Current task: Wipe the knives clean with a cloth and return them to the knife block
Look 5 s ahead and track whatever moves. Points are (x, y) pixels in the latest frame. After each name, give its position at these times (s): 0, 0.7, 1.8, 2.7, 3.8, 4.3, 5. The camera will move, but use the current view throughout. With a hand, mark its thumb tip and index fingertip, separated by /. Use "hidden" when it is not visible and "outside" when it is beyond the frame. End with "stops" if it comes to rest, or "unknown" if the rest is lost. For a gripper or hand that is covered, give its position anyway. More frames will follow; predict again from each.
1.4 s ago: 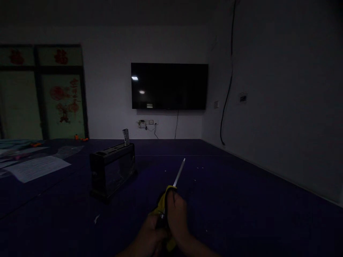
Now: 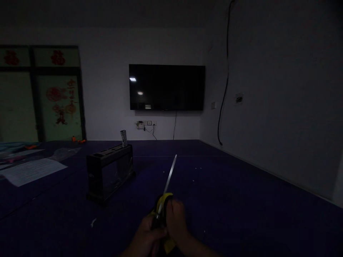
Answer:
black-handled sharpening steel: (163, 196) (153, 199) (154, 199) (157, 196) (159, 195) (156, 195) (148, 197)
yellow and gray cloth: (165, 216) (161, 216) (162, 217) (156, 214) (155, 213) (155, 213) (158, 217)
left hand: (169, 228)/(166, 231) (162, 218)/(160, 217) (159, 221)/(162, 223) (162, 220)/(164, 217) (163, 216)/(165, 216) (161, 215)/(164, 212) (156, 212)/(157, 210)
right hand: (169, 198)/(164, 210) (160, 216)/(154, 212) (161, 214)/(153, 215) (155, 218)/(149, 210) (158, 217)/(151, 209) (157, 218)/(149, 205) (158, 217)/(152, 204)

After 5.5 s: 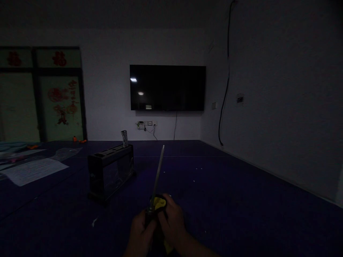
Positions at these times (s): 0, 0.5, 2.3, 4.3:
black-handled sharpening steel: (153, 198) (152, 195) (152, 178) (104, 119)
yellow and gray cloth: (160, 218) (161, 226) hidden (154, 219)
left hand: (158, 216)/(159, 216) (158, 212)/(159, 211) (144, 177)/(145, 179) (105, 103)/(101, 112)
right hand: (161, 211)/(153, 204) (160, 200)/(156, 194) unknown

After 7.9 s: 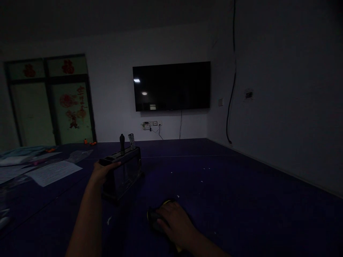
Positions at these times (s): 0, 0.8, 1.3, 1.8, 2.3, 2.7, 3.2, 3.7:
black-handled sharpening steel: (122, 146) (129, 140) (162, 137) (190, 145) (216, 135) (240, 139) (246, 143) (249, 143)
black and clear knife block: (123, 173) (127, 170) (163, 173) (191, 182) (216, 166) (245, 172) (251, 175) (252, 175)
left hand: (120, 163)/(114, 161) (123, 159)/(115, 156) (152, 161)/(146, 151) (176, 172)/(168, 156) (170, 170)/(167, 159) (167, 169)/(164, 160) (165, 170)/(162, 161) (160, 169)/(158, 161)
right hand: (159, 221)/(155, 216) (163, 209)/(159, 197) (194, 163)/(192, 151) (211, 163)/(208, 147) (231, 152)/(249, 141) (247, 155)/(282, 149) (253, 157)/(289, 154) (253, 157)/(291, 155)

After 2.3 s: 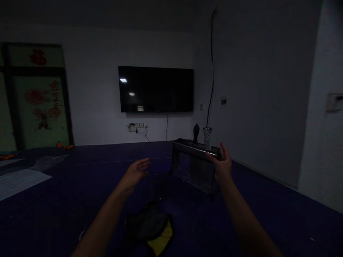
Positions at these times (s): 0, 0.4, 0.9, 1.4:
black-handled sharpening steel: (196, 137) (215, 141) (220, 144) (222, 144)
black and clear knife block: (195, 166) (219, 171) (223, 173) (224, 173)
left hand: (151, 174)/(150, 162) (149, 172)/(146, 163) (146, 173)/(144, 165) (141, 173)/(140, 165)
right hand: (206, 153)/(221, 143) (220, 155)/(245, 149) (224, 157)/(250, 154) (224, 157)/(252, 154)

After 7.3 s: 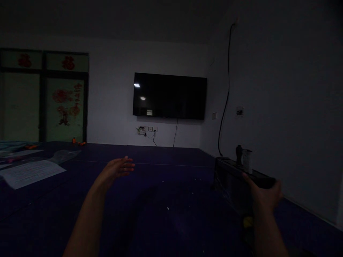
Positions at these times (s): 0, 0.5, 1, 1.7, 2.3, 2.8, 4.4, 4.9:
black-handled sharpening steel: hidden hidden hidden (188, 137) (165, 144) (161, 145) (120, 151) (120, 148)
black and clear knife block: hidden hidden hidden (183, 169) (161, 180) (154, 180) (117, 180) (118, 181)
left hand: (131, 158)/(132, 162) (123, 154)/(120, 160) (126, 152)/(126, 159) (149, 159)/(143, 153) (145, 161)/(140, 148) (143, 161)/(136, 151) (114, 165)/(94, 163) (110, 164)/(90, 160)

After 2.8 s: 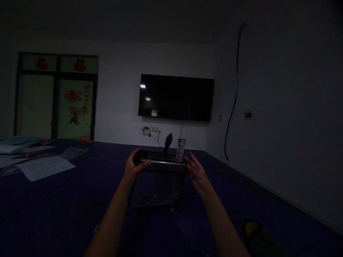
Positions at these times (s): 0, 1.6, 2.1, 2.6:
black-handled sharpening steel: (167, 146) (127, 150) stops
yellow and gray cloth: (259, 238) (259, 238) (259, 238) (245, 226)
black and clear knife block: (159, 180) (123, 178) stops
left hand: (148, 161)/(141, 151) (120, 164)/(102, 160) (117, 162)/(99, 158) (133, 151)/(131, 157)
right hand: (186, 166)/(190, 154) (208, 160)/(203, 160) unknown

